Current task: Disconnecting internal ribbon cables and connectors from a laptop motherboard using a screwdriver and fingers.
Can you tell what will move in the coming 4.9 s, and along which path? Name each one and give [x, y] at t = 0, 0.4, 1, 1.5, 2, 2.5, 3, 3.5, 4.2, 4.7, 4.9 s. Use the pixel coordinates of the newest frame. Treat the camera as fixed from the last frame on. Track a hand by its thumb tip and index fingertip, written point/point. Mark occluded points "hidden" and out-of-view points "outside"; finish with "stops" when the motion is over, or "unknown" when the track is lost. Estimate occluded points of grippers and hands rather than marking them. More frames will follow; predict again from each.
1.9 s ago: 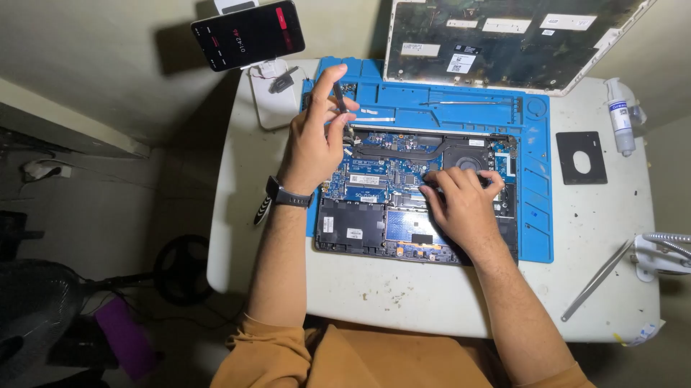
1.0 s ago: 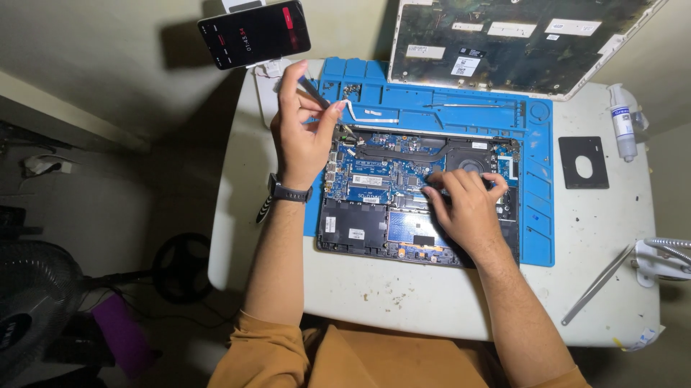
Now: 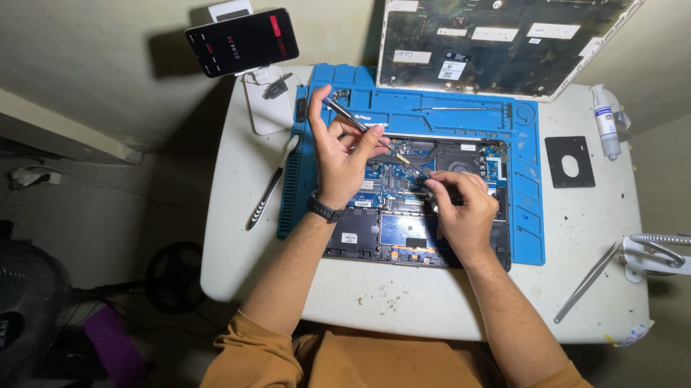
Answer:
dark-handled precision screwdriver: [366, 131] [381, 140] [391, 149] [398, 152] [344, 117] [356, 121] [366, 122] [390, 111] stops
left hand: [378, 128]/[323, 88] [396, 139]/[347, 98] [405, 146]/[357, 107] [416, 156]/[373, 112] [351, 118]/[315, 80] [362, 124]/[335, 87] [370, 130]/[357, 92] [395, 117]/[401, 68] [404, 120]/[413, 74] [392, 121]/[405, 80] [392, 120]/[403, 79]
right hand: [429, 179]/[433, 178] [423, 187]/[430, 191] [426, 180]/[429, 181] [423, 181]/[426, 180] [404, 197]/[410, 174] [404, 200]/[410, 177] [405, 200]/[410, 177] [402, 207]/[409, 178] [385, 172]/[391, 155] stops

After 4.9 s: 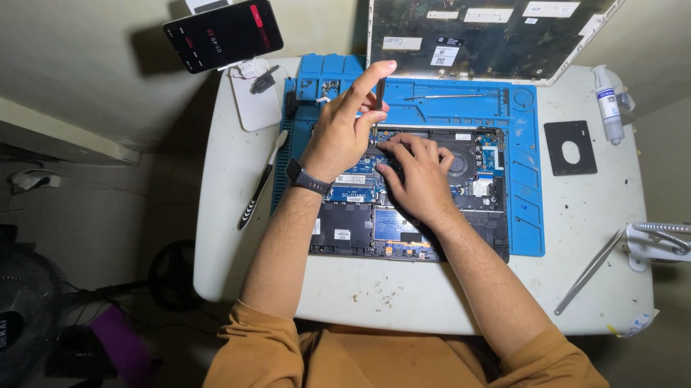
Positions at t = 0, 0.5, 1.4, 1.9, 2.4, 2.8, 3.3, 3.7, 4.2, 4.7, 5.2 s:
left hand: [380, 112]/[388, 68] [378, 112]/[386, 68] [389, 109]/[387, 61] [381, 110]/[387, 62] [384, 111]/[385, 69] [379, 115]/[387, 67] [383, 116]/[383, 66] [375, 115]/[380, 68] [365, 111]/[370, 64] [367, 111]/[368, 66] [375, 111]/[375, 61]

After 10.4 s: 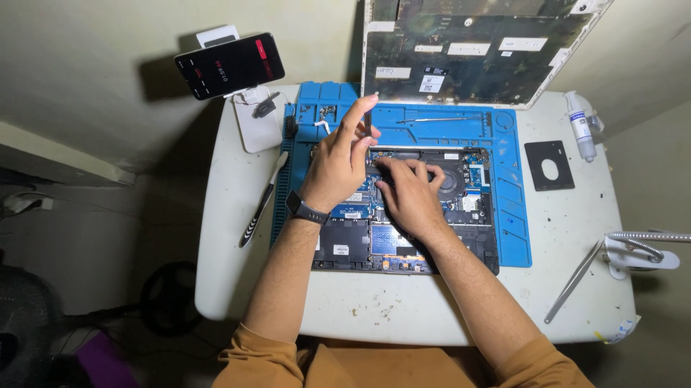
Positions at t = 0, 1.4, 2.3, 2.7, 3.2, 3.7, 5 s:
dark-handled precision screwdriver: [367, 128] [368, 130] [367, 131] [369, 133] [365, 130] [324, 132] [324, 144]
left hand: [367, 137]/[369, 93] [370, 139]/[371, 96] [376, 139]/[373, 92] [372, 138]/[371, 95] [372, 137]/[364, 96] [339, 131]/[285, 95] [331, 136]/[266, 120]
right hand: [380, 184]/[379, 162] [379, 184]/[379, 161] [380, 184]/[378, 162] [379, 184]/[379, 162] [379, 183]/[379, 162] [380, 181]/[384, 161] [398, 164]/[405, 159]

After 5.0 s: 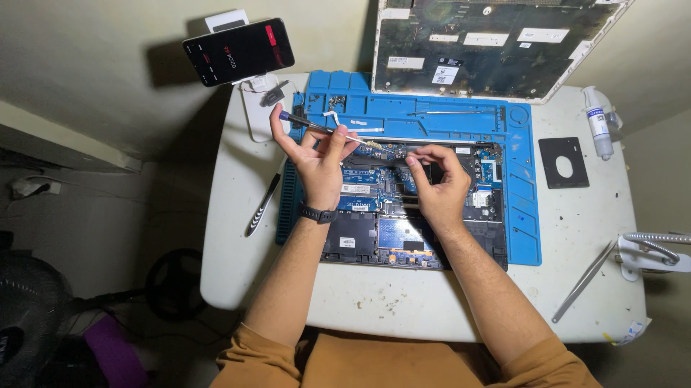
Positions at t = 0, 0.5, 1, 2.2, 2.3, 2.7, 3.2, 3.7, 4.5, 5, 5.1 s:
dark-handled precision screwdriver: [334, 134] [364, 144] [366, 146] [365, 141] [377, 137] [386, 135] [386, 136] [380, 135] stops
left hand: [342, 126]/[275, 107] [382, 150]/[332, 117] [383, 152]/[336, 119] [369, 143]/[357, 104] [378, 142]/[379, 103] [391, 139]/[397, 100] [394, 139]/[396, 99] [382, 139]/[385, 99] stops
right hand: [409, 156]/[416, 151] [400, 162]/[413, 156] [398, 163]/[413, 156] [401, 173]/[394, 159] [400, 173]/[394, 159] [399, 172]/[394, 159] [399, 173]/[395, 159] [398, 173]/[394, 159] [398, 173]/[392, 161] [401, 179]/[383, 169] [401, 178]/[383, 169]

